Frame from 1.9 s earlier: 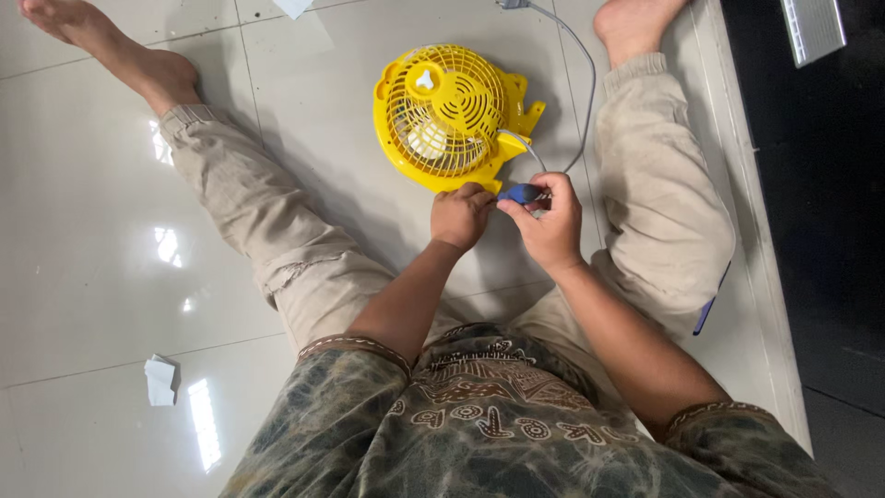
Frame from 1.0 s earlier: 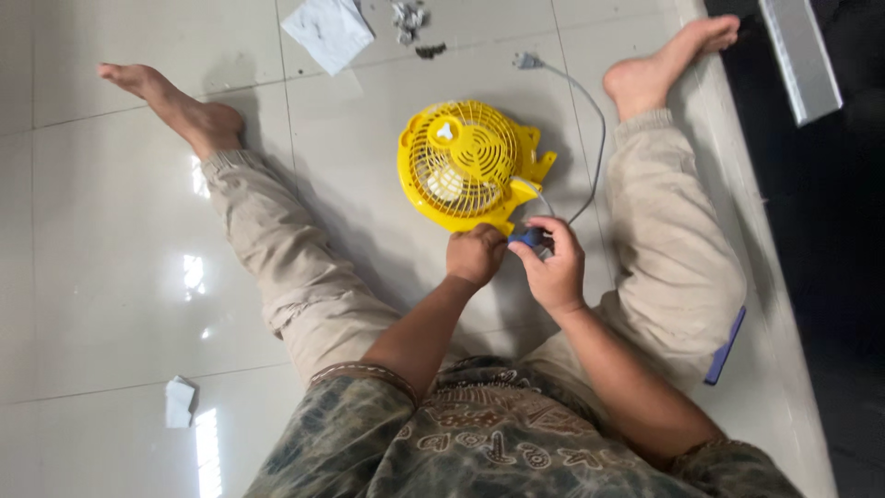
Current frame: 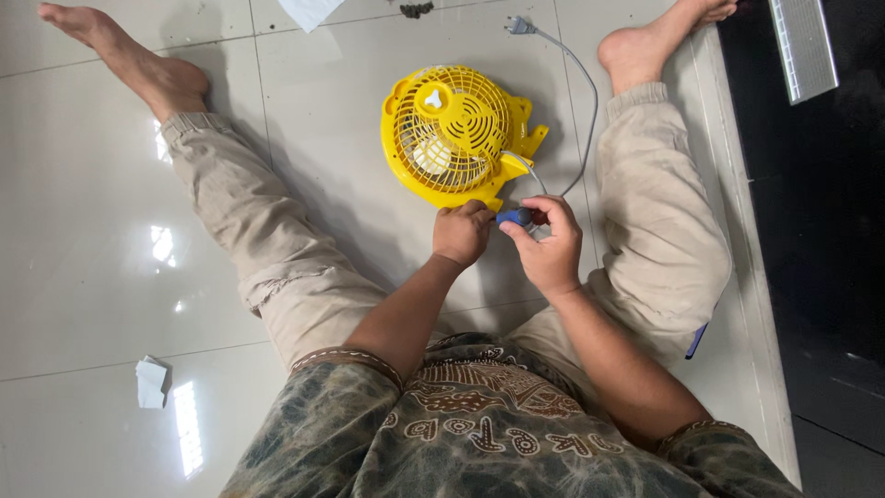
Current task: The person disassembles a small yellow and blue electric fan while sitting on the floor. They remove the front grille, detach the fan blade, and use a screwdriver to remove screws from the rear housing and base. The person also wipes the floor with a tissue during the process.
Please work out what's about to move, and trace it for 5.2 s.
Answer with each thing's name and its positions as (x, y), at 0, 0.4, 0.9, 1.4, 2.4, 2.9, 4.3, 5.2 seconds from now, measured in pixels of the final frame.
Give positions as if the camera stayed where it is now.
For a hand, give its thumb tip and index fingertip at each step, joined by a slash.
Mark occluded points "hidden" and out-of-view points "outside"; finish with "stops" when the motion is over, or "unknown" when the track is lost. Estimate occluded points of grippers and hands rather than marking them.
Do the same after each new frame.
small yellow electric fan: (454, 137) (451, 135) (455, 133) (454, 134) (472, 158) (470, 152) (477, 161) (470, 167)
blue-handled screwdriver: (513, 217) (514, 213) (516, 211) (517, 214) (551, 183) (499, 207) (476, 217) (479, 217)
left hand: (490, 222)/(493, 216) (495, 223)/(492, 219) (498, 223)/(499, 216) (497, 223)/(499, 213) (448, 217)/(438, 213) (439, 215)/(428, 203) (465, 228)/(466, 217) (466, 227)/(466, 218)
right hand: (504, 222)/(526, 203) (511, 224)/(522, 198) (509, 223)/(526, 195) (505, 220)/(521, 196) (552, 189)/(567, 162) (501, 213)/(507, 189) (477, 230)/(477, 202) (473, 220)/(485, 198)

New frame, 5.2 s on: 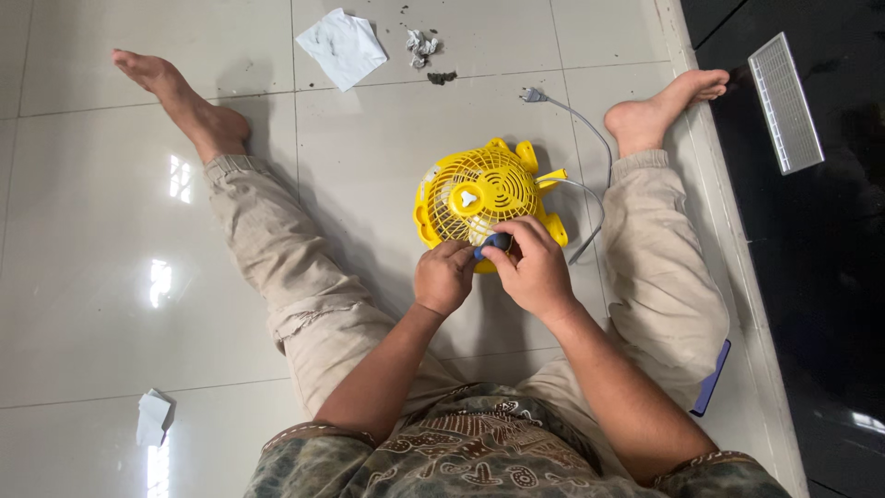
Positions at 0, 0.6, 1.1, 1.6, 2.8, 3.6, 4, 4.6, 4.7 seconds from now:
blue-handled screwdriver: (491, 246) (503, 252) (489, 243) (496, 243) (488, 253) (468, 263) (468, 266) stops
left hand: (475, 258)/(476, 250) (484, 263)/(473, 258) (480, 257)/(475, 248) (483, 259)/(476, 251) (456, 267)/(442, 265) (463, 271)/(445, 269) (465, 270)/(447, 270) (463, 269)/(434, 251) (469, 273)/(453, 243)
right hand: (485, 249)/(496, 229) (477, 253)/(495, 224) (484, 252)/(496, 224) (487, 252)/(496, 221) (491, 260)/(493, 235) (469, 278)/(467, 253) (468, 277)/(470, 253) (470, 280)/(477, 258) (476, 276)/(477, 254)

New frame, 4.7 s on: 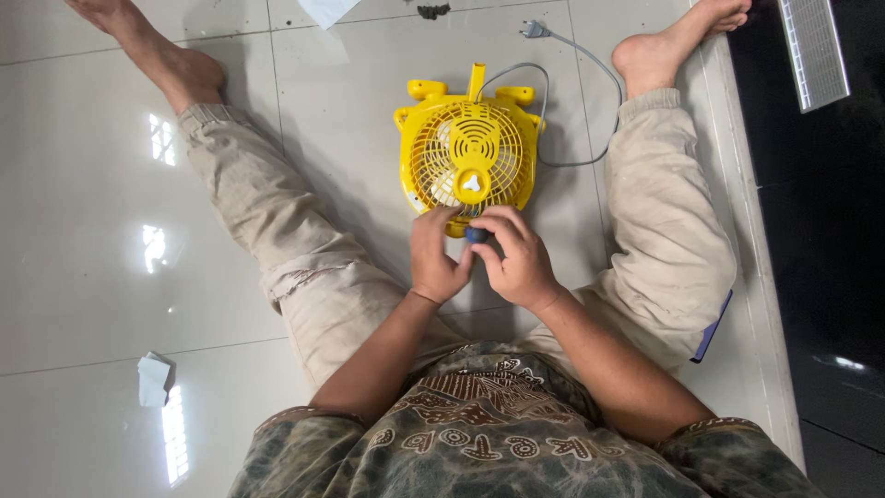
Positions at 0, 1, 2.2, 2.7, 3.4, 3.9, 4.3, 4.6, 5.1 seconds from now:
blue-handled screwdriver: (476, 234) (491, 195) (502, 201) (495, 203) (498, 201) (498, 200) (496, 203) (504, 204) (511, 201)
left hand: (470, 241)/(452, 209) (493, 215)/(487, 193) (492, 219)/(494, 196) (490, 221)/(491, 200) (492, 221)/(493, 199) (491, 221)/(495, 196) (491, 218)/(491, 196) (490, 219)/(492, 197) (498, 223)/(499, 197)
right hand: (477, 245)/(478, 221) (487, 207)/(493, 175) (484, 211)/(500, 177) (484, 217)/(493, 181) (488, 212)/(500, 175) (489, 209)/(502, 179) (485, 212)/(495, 183) (489, 213)/(500, 182) (501, 206)/(511, 175)

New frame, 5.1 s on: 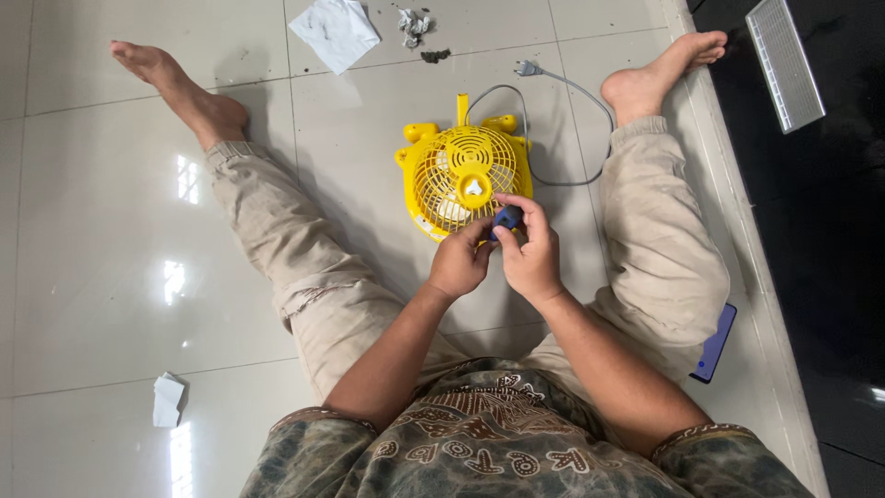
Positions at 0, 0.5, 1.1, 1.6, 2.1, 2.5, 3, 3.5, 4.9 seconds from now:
small yellow electric fan: (467, 178) (475, 184) (483, 174) (492, 193) (492, 193) (492, 193) (479, 177) (467, 167) (472, 186)
blue-handled screwdriver: (505, 221) (547, 205) (544, 200) (501, 214) (499, 213) (494, 210) (481, 210) (480, 219) (480, 228)
left hand: (494, 244)/(494, 218) (443, 220)/(427, 204) (474, 226)/(475, 228) (416, 238)/(413, 222) (340, 264)/(337, 263) (455, 238)/(444, 202) (483, 227)/(476, 211) (479, 242)/(479, 215) (478, 244)/(476, 231)
right hand: (495, 227)/(503, 197) (535, 211)/(555, 177) (539, 204)/(554, 170) (493, 220)/(498, 195) (490, 222)/(492, 193) (492, 220)/(489, 196) (470, 215)/(481, 193) (470, 230)/(480, 201) (470, 241)/(482, 213)

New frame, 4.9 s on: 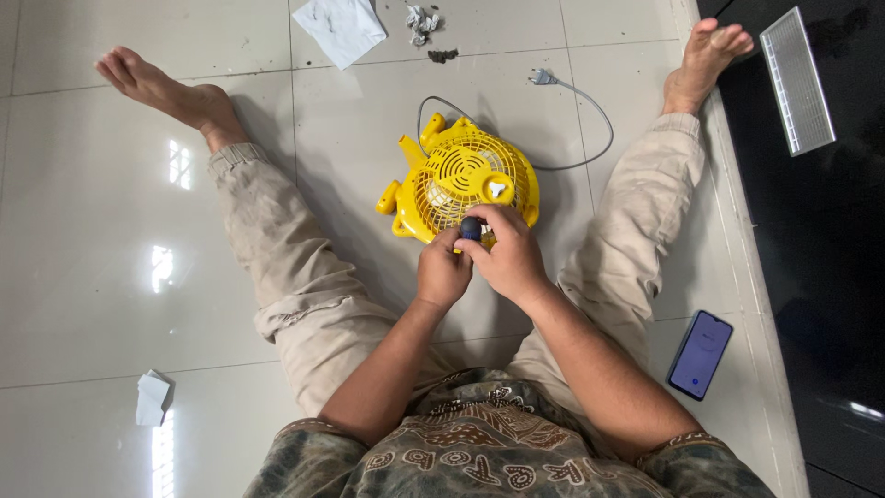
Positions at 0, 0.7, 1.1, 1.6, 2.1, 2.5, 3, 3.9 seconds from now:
small yellow electric fan: (465, 185) (460, 183) (472, 188) (482, 180) (482, 180) (482, 180) (482, 180) (474, 178)
blue-handled screwdriver: (472, 230) (473, 222) (504, 232) (525, 258) (529, 252) (528, 251) (529, 246) (538, 238)
left hand: (470, 245)/(468, 231) (475, 249)/(467, 228) (478, 272)/(477, 253) (482, 280)/(478, 238) (482, 282)/(476, 233) (487, 268)/(478, 233) (469, 246)/(467, 253) (396, 211)/(398, 215)
right hand: (460, 242)/(474, 214) (465, 234)/(475, 208) (491, 238)/(505, 217) (544, 239)/(539, 242) (543, 234)/(538, 237) (546, 234)/(540, 235) (550, 229)/(547, 229) (561, 219)/(556, 217)

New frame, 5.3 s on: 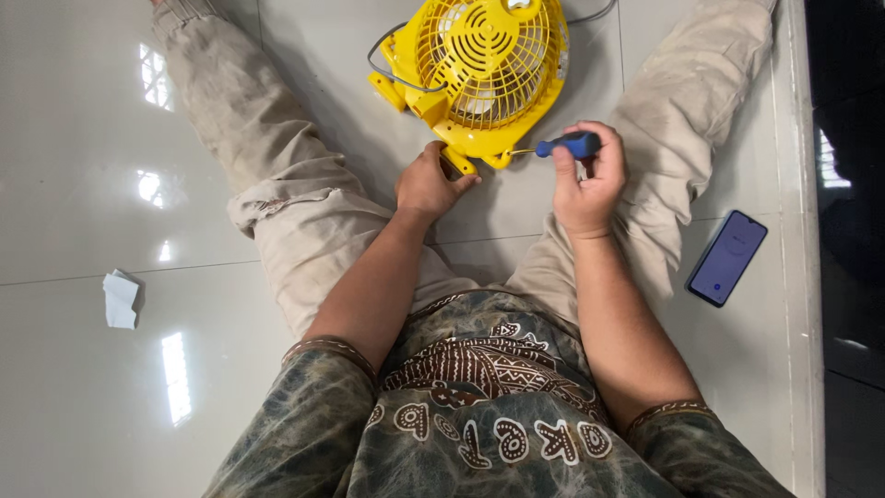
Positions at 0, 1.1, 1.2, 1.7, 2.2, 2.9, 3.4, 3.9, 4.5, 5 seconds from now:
small yellow electric fan: (480, 66) (463, 68) (461, 67) (465, 66) (467, 64) (468, 65) (469, 64) (472, 69) (474, 81) (476, 79)
right hand: (558, 146)/(581, 125) (547, 147)/(573, 123) (546, 146)/(572, 124) (535, 149)/(577, 131) (542, 151)/(566, 126) (552, 143)/(573, 131) (550, 140)/(574, 134) (540, 143)/(568, 136) (554, 142)/(572, 133) (555, 142)/(571, 132)

